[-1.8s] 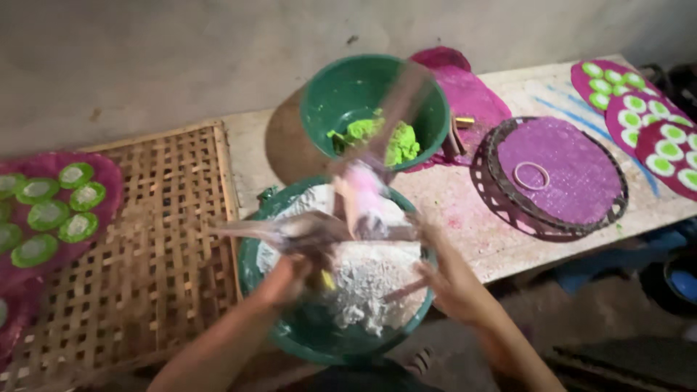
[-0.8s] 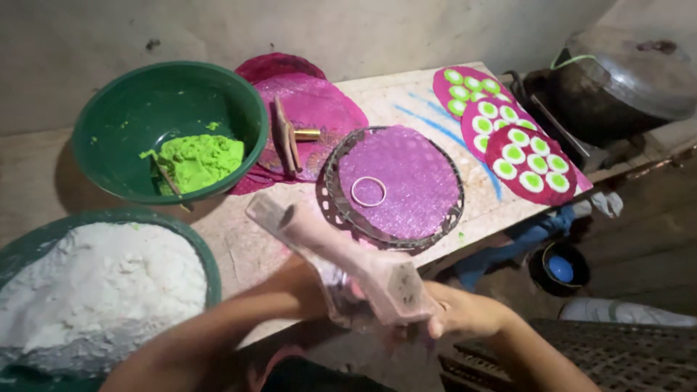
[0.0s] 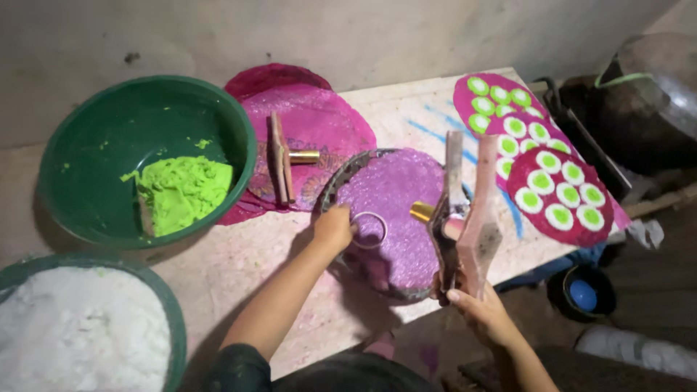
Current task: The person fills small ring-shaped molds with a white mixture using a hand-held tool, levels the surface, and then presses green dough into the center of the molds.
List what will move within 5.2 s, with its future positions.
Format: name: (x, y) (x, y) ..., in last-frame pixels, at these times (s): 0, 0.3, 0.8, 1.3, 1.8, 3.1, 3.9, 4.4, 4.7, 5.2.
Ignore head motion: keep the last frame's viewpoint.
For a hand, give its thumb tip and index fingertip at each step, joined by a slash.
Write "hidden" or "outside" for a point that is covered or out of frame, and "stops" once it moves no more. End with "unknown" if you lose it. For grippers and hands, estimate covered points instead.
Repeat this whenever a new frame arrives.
wooden dough press with white plunger: (462, 229) (440, 216) (395, 208) (375, 214) (374, 199) (483, 214) (376, 172) (380, 169) (368, 170) (413, 160)
small pink ring mold: (368, 230) (372, 233) (371, 224) (371, 224) (371, 224) (372, 190) stops
left hand: (356, 226)/(347, 218) (374, 218)/(366, 214) (328, 182)/(336, 172) (308, 188)/(315, 188) (304, 170)/(318, 173) (375, 215)/(362, 168) (311, 142)/(325, 149) (322, 145)/(332, 152) (309, 141)/(319, 150) (349, 147)/(361, 149)
right hand: (452, 296)/(441, 271) (454, 271)/(437, 237) (436, 208)/(442, 246) (405, 214)/(426, 244) (404, 204)/(412, 218) (515, 238)/(477, 245) (404, 173)/(415, 198) (408, 171)/(416, 184) (394, 176)/(398, 185) (442, 160)/(448, 180)

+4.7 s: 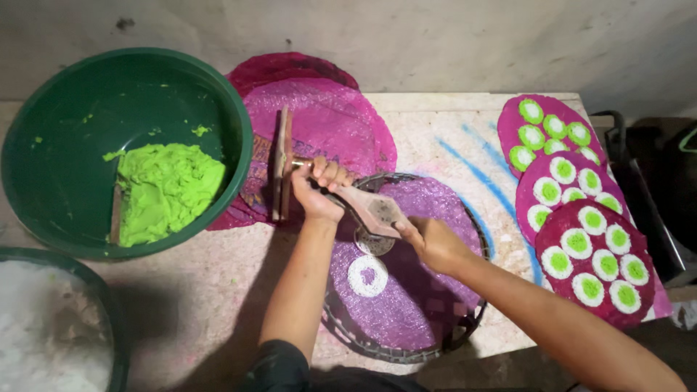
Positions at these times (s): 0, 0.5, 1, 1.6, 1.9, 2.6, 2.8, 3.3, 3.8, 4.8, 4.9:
wooden dough press with white plunger: (370, 210) (427, 203) (489, 247) (409, 364) outside outside (222, 335) (251, 326) (146, 372) outside outside
small pink ring mold: (374, 237) (374, 237) (376, 231) (383, 202) stops
left hand: (305, 165)/(317, 177) (353, 176)/(369, 177) (388, 250)/(365, 201) (444, 384)/(465, 339) outside outside (234, 353)/(244, 323) (268, 343)/(262, 314) (193, 356)/(174, 322) outside outside
right hand: (399, 224)/(404, 230) (462, 214)/(465, 234) (515, 281)/(478, 289) outside/(501, 387) outside (290, 365)/(275, 357) outside/(245, 329) (326, 390)/(327, 362) outside outside outside

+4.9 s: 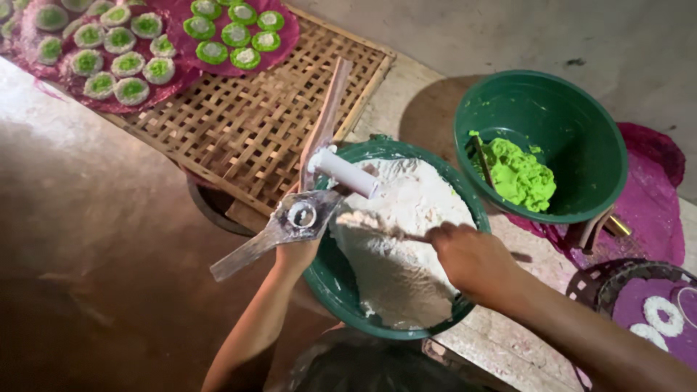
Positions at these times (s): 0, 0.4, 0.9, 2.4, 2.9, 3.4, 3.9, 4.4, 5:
wooden dough press with white plunger: (307, 205) (306, 205) (310, 198) (370, 208) (374, 213) (375, 207) (375, 180) (366, 168) (370, 179)
flat wooden spatula for white dough: (419, 237) (369, 219) (379, 275) (417, 224) (480, 251) (480, 250) (414, 207) (410, 239) (465, 251)
left hand: (330, 210)/(317, 193) (330, 211)/(318, 198) (332, 206)/(320, 187) (382, 227)/(376, 198) (386, 234)/(385, 196) (385, 229)/(383, 188) (373, 196)/(363, 163) (371, 185)/(365, 152) (353, 171)/(358, 149)
right hand: (445, 251)/(438, 244) (375, 233)/(376, 212) (396, 293)/(376, 277) (441, 244)/(430, 233) (455, 258)/(445, 246) (459, 257)/(447, 244) (423, 231)/(413, 197) (416, 251)/(416, 223) (473, 261)/(454, 240)

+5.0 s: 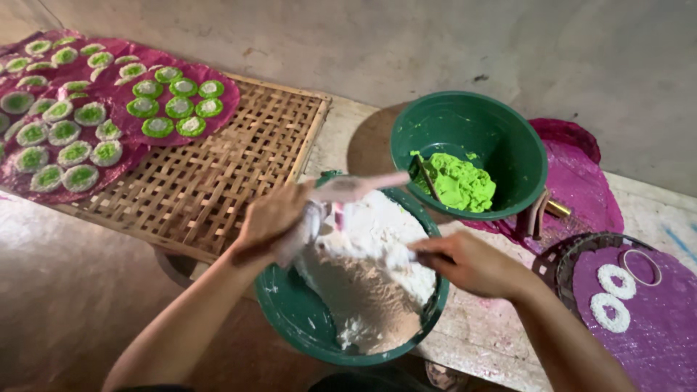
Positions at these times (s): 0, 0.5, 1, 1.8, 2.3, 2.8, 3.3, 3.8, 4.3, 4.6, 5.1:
wooden dough press with white plunger: (321, 209) (439, 283) (580, 379) outside outside outside outside outside outside outside outside
flat wooden spatula for white dough: (419, 256) hidden hidden hidden hidden hidden hidden (384, 326) stops
small pink ring mold: (641, 267) (641, 267) (641, 267) (641, 267) (641, 267) (643, 289) (617, 281) (589, 263) (555, 272) (541, 280) (543, 286)
round basket tray with purple liner: (637, 308) (637, 308) (637, 308) (637, 308) outside (693, 350) (669, 355) (654, 342) (603, 338) (582, 332) (587, 330)
left hand: (303, 206)/(304, 185) (408, 324)/(428, 320) (529, 370)/(539, 352) (684, 327)/(690, 293) (590, 308)/(594, 315) (579, 318)/(583, 318) (545, 318)/(548, 319) (532, 339)/(551, 338) (499, 337)/(511, 334) (507, 359)/(521, 355) (516, 308)/(524, 283)
right hand: (423, 263)/(404, 248) (524, 257)/(503, 205) outside outside outside outside outside outside outside/(674, 380) outside outside

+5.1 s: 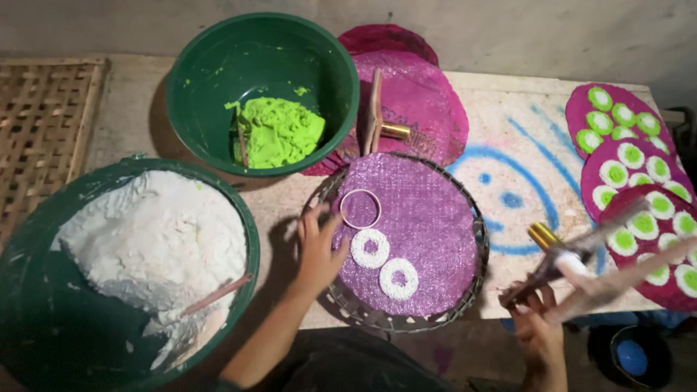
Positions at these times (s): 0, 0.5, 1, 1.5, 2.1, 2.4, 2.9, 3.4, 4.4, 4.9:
wooden dough press with white plunger: (577, 272) (502, 228) (387, 262) (387, 224) (377, 215) (363, 206) (422, 225) (499, 224) (432, 229) (368, 208)
small pink ring mold: (360, 209) (359, 232) (359, 238) (359, 238) (359, 238) (359, 238) (359, 238) (367, 226) (361, 228) (361, 228)
round basket tray with purple liner: (401, 240) (395, 230) (403, 222) stops
left hand: (342, 238)/(340, 213) (326, 258)/(318, 245) (286, 195)/(341, 170) (295, 183)/(313, 176) (311, 175)/(319, 175) (287, 158)/(303, 161) (352, 205)/(352, 186) (374, 236)/(355, 181) (359, 234)/(352, 204) (284, 169)/(305, 174)
right hand: (524, 310)/(531, 279) (474, 286)/(479, 247) (446, 272)/(412, 310) (433, 229)/(440, 254) (415, 224)/(431, 253) (397, 224)/(403, 243) (469, 236)/(465, 256) (546, 260)/(490, 253) (469, 249)/(447, 269) (403, 212)/(420, 245)

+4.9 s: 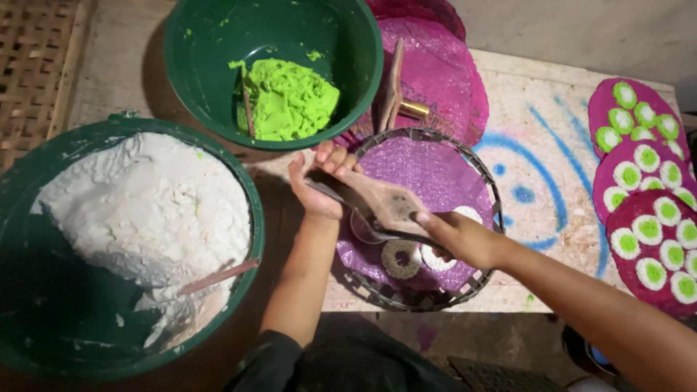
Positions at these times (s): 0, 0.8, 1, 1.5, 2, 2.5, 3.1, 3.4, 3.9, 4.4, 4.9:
wooden dough press with white plunger: (383, 205) (372, 197) (376, 210) (482, 202) (510, 215) (484, 217) (393, 196) (393, 207) (382, 194) (452, 191) (494, 235)
small pink ring mold: (371, 223) (371, 223) (371, 223) (371, 226) (388, 186) (382, 213) (382, 213) (382, 213) (382, 213) (382, 213) (388, 217)
left hand: (296, 154)/(319, 160) (292, 144)/(310, 155) (307, 160)/(321, 166) (369, 253)/(368, 198) (379, 187)/(373, 151) (341, 236)/(346, 212) (309, 134)/(329, 151) (315, 151)/(332, 168) (309, 137)/(325, 154) (372, 199)/(358, 175) (370, 233)/(371, 188)
right hand: (421, 213)/(432, 246) (401, 212)/(409, 229) (412, 218)/(425, 243) (527, 229)/(491, 254) (545, 248)/(500, 256) (520, 247)/(480, 262) (428, 202)/(440, 233) (426, 210)/(439, 237) (415, 205)/(418, 219) (490, 211)/(480, 234) (519, 271)/(488, 280)

